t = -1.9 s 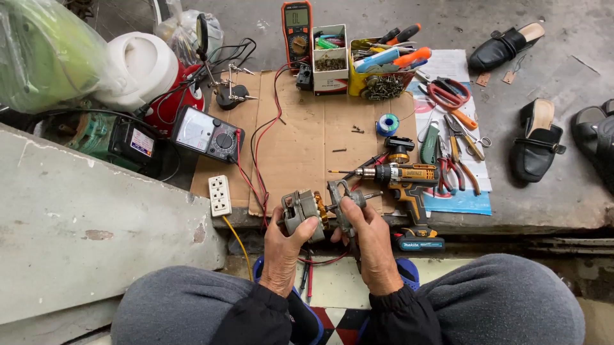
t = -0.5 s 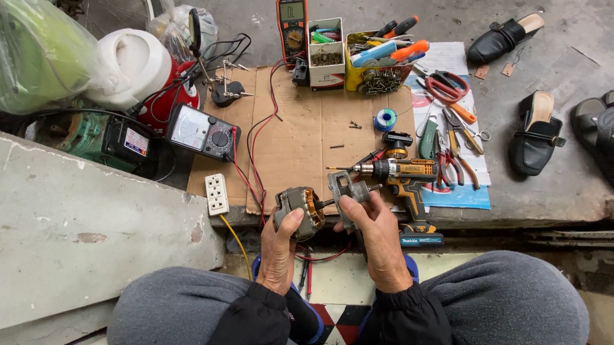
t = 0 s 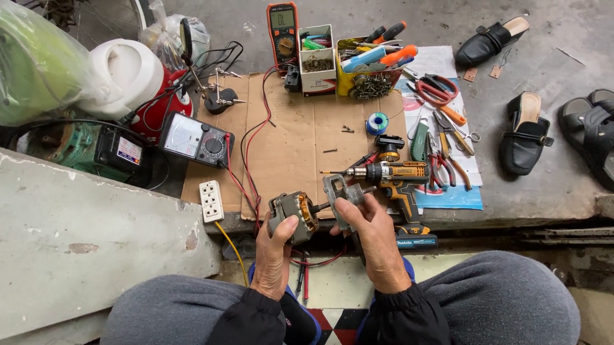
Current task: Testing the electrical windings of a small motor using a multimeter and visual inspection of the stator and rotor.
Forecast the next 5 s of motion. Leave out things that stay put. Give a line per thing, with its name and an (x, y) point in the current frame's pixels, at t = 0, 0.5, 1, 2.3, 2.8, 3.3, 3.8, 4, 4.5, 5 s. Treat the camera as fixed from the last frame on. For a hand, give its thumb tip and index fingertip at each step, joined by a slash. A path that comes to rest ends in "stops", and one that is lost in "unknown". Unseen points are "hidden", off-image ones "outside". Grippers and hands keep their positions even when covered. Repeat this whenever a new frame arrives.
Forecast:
motor stator with copper windings: (296, 216) (298, 215) (298, 215) (303, 220) (305, 220) (312, 217) stops
rotor shaft with metal end housing: (342, 199) (344, 198) (344, 200) (342, 207) (342, 208) (334, 214) stops
slotted metal motor end cap: (278, 216) (280, 216) (280, 216) (282, 219) (284, 219) (291, 220) stops
left hand: (291, 223)/(293, 209) (292, 227)/(295, 202) (291, 225)/(295, 211) (303, 234)/(294, 210) (304, 237)/(291, 208) (312, 238)/(296, 207) (308, 238)/(299, 208) (309, 237)/(300, 208) (303, 236)/(295, 208) (304, 232)/(295, 212)
right hand: (342, 205)/(338, 202) (343, 207)/(341, 206) (342, 209)/(340, 204) (345, 214)/(333, 205) (349, 214)/(338, 214) (331, 223)/(318, 221) (328, 230)/(324, 221) (330, 229)/(329, 224) (321, 236)/(322, 225) (320, 236)/(322, 222)

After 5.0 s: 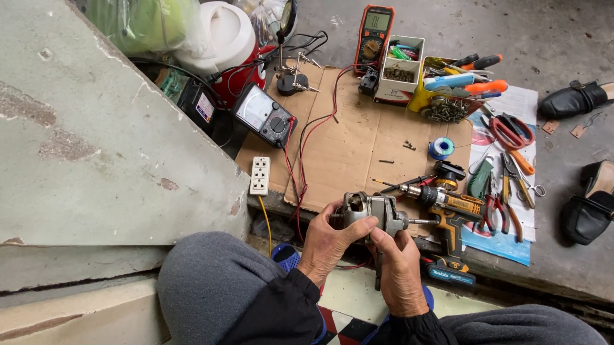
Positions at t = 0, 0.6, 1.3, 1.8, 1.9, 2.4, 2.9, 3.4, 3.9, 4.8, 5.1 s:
motor stator with copper windings: (377, 213) (376, 213) (369, 214) (362, 208) (362, 206) (365, 207) (360, 207) (360, 211) (360, 211) (331, 206) (336, 209)
rotor shaft with metal end housing: (395, 218) (400, 216) (409, 205) (415, 192) (414, 190) (407, 199) (399, 202) (395, 204) (395, 204) (426, 180) (461, 161)
slotted metal motor end cap: (355, 209) (355, 208) (348, 208) (342, 203) (342, 201) (346, 202) (344, 203) (343, 207) (342, 207) (314, 207) (321, 208)
left hand: (369, 225)/(355, 204) (367, 228)/(360, 204) (365, 224)/(356, 191) (353, 208)/(356, 198) (350, 205)/(356, 196) (356, 209)/(359, 197) (349, 205)/(359, 199) (350, 208)/(361, 202) (349, 209)/(358, 203) (311, 198)/(326, 189) (318, 198)/(332, 194)
right hand: (378, 234)/(376, 221) (381, 234)/(378, 219) (404, 219)/(394, 206) (407, 211)/(404, 196) (407, 208)/(403, 195) (417, 198)/(405, 183) (434, 195)/(427, 215) (434, 187)/(433, 221) (434, 188)/(436, 222) (491, 166)/(498, 199) (526, 163)/(529, 189)

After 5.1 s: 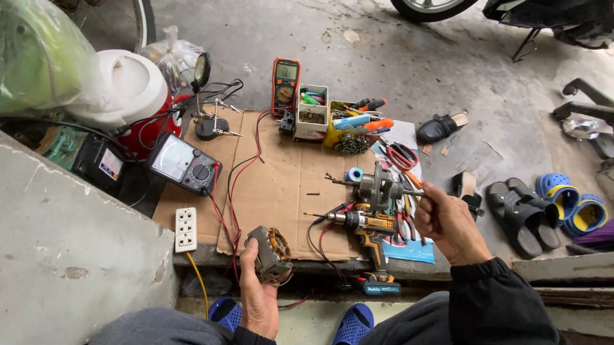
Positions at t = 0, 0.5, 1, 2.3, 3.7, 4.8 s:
motor stator with copper windings: (271, 253) (271, 254) (275, 253) (272, 247) (278, 285) (278, 285)
rotor shaft with metal end housing: (379, 188) (408, 196) (409, 188) (383, 175) (396, 174) (396, 174)
slotted metal motor end cap: (254, 255) (255, 254) (261, 253) hidden (268, 311) (267, 309)
left hand: (250, 247)/(264, 236) (253, 244)/(269, 237) (259, 244)/(273, 238) (241, 238)/(286, 232) (239, 287)/(290, 271) (238, 285)/(285, 269)
right hand: (427, 185)/(434, 207) (441, 214)/(452, 240) (436, 211)/(444, 236) (403, 190)/(395, 198) (289, 320)/(303, 257) (286, 324)/(294, 270)

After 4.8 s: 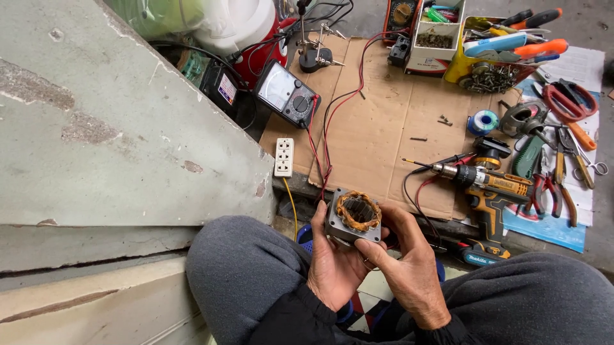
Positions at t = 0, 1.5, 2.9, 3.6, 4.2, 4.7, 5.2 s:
motor stator with copper windings: (356, 216) (357, 219) (389, 219) (404, 216) (404, 217) (399, 219) (397, 222)
slotted metal motor end cap: (343, 234) (336, 216) (376, 234) (394, 222) (395, 221) (391, 224) (387, 227)
left hand: (320, 207)/(366, 204) (341, 217)/(354, 209) (404, 255)/(371, 199) (404, 253)/(353, 189) (355, 215)/(371, 201) (372, 225)/(367, 204) (374, 233)/(371, 203)
right hand: (358, 249)/(374, 206) (368, 241)/(374, 209) (407, 231)/(389, 201) (429, 221)/(407, 207) (431, 220)/(403, 206) (425, 221)/(398, 212) (423, 221)/(395, 214)

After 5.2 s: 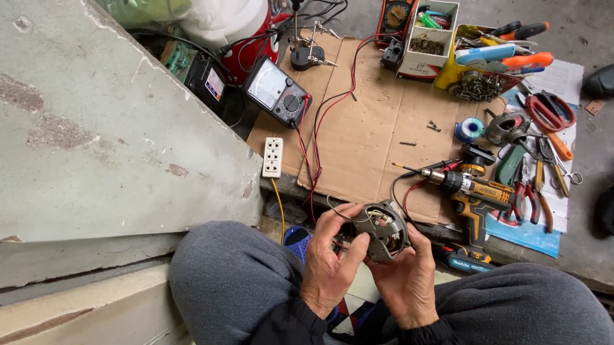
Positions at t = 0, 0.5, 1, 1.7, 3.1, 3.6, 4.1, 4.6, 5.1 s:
motor stator with copper windings: (387, 228) (387, 228) (379, 226) (378, 222) (391, 228) (399, 224) (406, 230) (423, 235) (436, 232)
slotted metal motor end cap: (377, 234) (379, 234) (373, 231) (367, 231) (356, 228) (355, 221) (308, 206) (342, 178) (351, 133)
left hand: (364, 240)/(362, 209) (373, 227)/(372, 210) (355, 203)/(356, 194) (344, 202)/(347, 206) (351, 231)/(362, 226) (350, 223)/(362, 217) (281, 202)/(311, 196) (319, 168)/(340, 171) (359, 147)/(335, 119)
right hand: (412, 228)/(385, 219) (410, 227)/(381, 221) (405, 225)/(374, 218) (397, 231)/(379, 216) (406, 239)/(394, 211) (418, 237)/(405, 209) (432, 240)/(409, 214) (453, 246)/(425, 222) (466, 239)/(433, 219)

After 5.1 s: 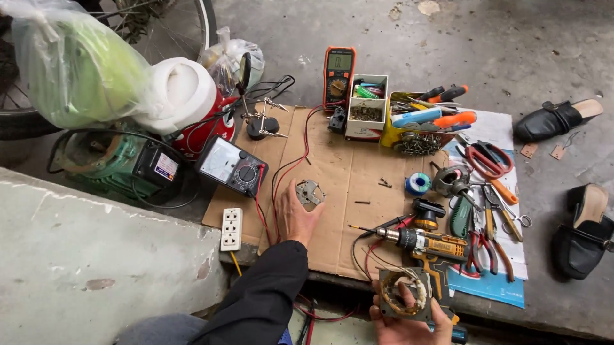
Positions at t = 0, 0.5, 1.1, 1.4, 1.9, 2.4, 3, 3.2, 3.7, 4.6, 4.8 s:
motor stator with copper windings: (404, 293) (386, 273) (367, 290) (354, 306) (344, 295) (348, 299) (340, 294) (338, 294) (335, 297) (341, 306) (336, 294)
left hand: (321, 204)/(294, 179) (305, 176)/(283, 153) (361, 344)/(336, 269) outside/(339, 284) (350, 323)/(324, 275) (354, 328)/(328, 279) (355, 322)/(315, 277) (354, 320)/(314, 279) (344, 318)/(321, 275) (348, 327)/(333, 279) (348, 312)/(330, 269)
right hand: (433, 301)/(399, 277) (414, 281)/(386, 260) (398, 302)/(361, 280) (385, 306)/(346, 289) (389, 297)/(380, 284) (371, 295)/(367, 284) (378, 295)/(365, 280) (371, 295)/(362, 281) (357, 296)/(344, 290) (341, 275)/(352, 249) (370, 254)/(362, 252)

